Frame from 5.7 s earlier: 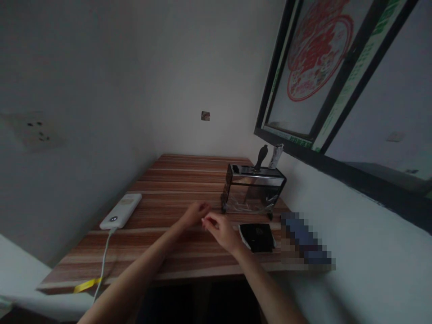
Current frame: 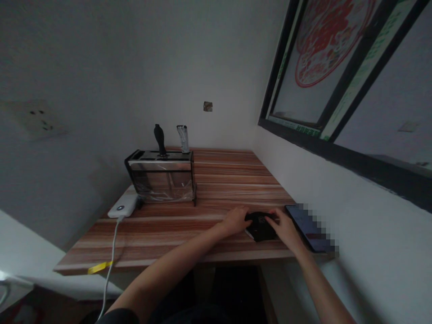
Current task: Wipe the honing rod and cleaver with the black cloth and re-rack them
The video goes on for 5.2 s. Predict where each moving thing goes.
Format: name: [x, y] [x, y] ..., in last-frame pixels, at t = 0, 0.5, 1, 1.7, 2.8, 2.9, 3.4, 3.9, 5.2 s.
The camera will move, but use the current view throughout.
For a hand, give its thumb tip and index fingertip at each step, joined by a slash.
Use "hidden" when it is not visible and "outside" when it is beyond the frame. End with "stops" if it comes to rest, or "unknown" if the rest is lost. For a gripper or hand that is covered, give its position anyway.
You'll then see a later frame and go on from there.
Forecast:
black cloth: [261, 226] [211, 222] [157, 222] stops
left hand: [251, 222]/[250, 217] [206, 210]/[208, 205] [151, 212]/[152, 201] [152, 223]/[147, 226] [140, 225]/[140, 228] [139, 225]/[137, 231] [122, 281]/[129, 281] [151, 238]/[150, 244] [211, 216]/[208, 223]
right hand: [267, 216]/[268, 215] [227, 214]/[227, 208] [177, 217]/[172, 208] [175, 216]/[170, 210] [174, 216]/[169, 210] [174, 216]/[169, 210] [175, 216]/[170, 210] [174, 217]/[169, 211] [212, 201]/[215, 210]

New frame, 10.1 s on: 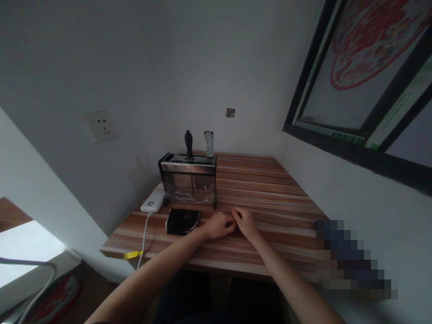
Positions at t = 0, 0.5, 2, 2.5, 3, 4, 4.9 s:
black and steel knife rack: [189, 178] [189, 178] [189, 178] [189, 180] [192, 180] [235, 184] [237, 187]
honing rod with black handle: [189, 147] [189, 147] [189, 147] [189, 146] [193, 146] [236, 150] [240, 153]
left hand: [234, 226]/[234, 230] [234, 227]/[233, 231] [168, 176]/[168, 165] [169, 180]/[175, 170] [174, 176]/[176, 167] [214, 184]/[212, 168] [214, 189]/[212, 169]
right hand: [232, 209]/[234, 219] [232, 209]/[234, 219] [215, 187]/[221, 172] [211, 186]/[212, 169] [214, 185]/[214, 169] [258, 191]/[256, 175] [262, 195]/[263, 183]

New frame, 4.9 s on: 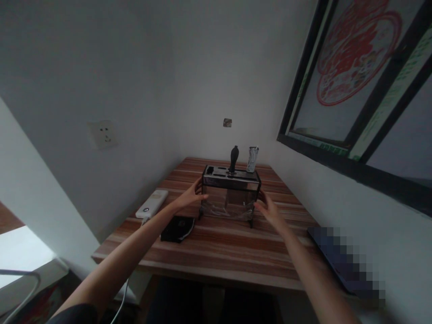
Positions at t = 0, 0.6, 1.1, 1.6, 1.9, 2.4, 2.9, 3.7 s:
black cloth: [178, 229] [177, 229] [178, 229] [204, 237] [227, 239] stops
honing rod with black handle: [234, 161] [233, 161] [233, 161] [233, 161] [233, 161] [233, 161] [233, 161] [231, 172]
left hand: [208, 196]/[207, 176] [168, 220]/[175, 214] [169, 222]/[172, 219] [190, 228]/[194, 223] [212, 231]/[213, 224] [214, 232]/[217, 230] [218, 230]/[221, 229] [238, 168]/[241, 170]
right hand: [255, 202]/[256, 191] [195, 227]/[195, 222] [197, 223]/[192, 220] [219, 228]/[219, 225] [242, 232]/[242, 227] [244, 238]/[242, 228] [246, 236]/[242, 229] [245, 235]/[241, 235]

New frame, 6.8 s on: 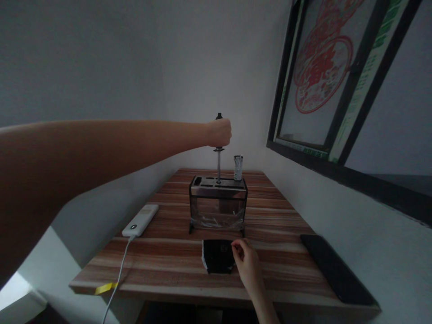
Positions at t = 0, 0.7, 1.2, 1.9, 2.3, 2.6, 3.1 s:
black cloth: [219, 256] [219, 256] [219, 256] [219, 256] [220, 256] [221, 257] [227, 250]
honing rod with black handle: [219, 151] [214, 134] [208, 116] [198, 187] [205, 205] [208, 214] [216, 233]
right hand: [235, 247]/[231, 247] [235, 246]/[231, 247] [235, 247]/[231, 247] [235, 248]/[231, 247] [233, 247]/[236, 238] [231, 249]/[235, 246] [238, 246]/[240, 239]

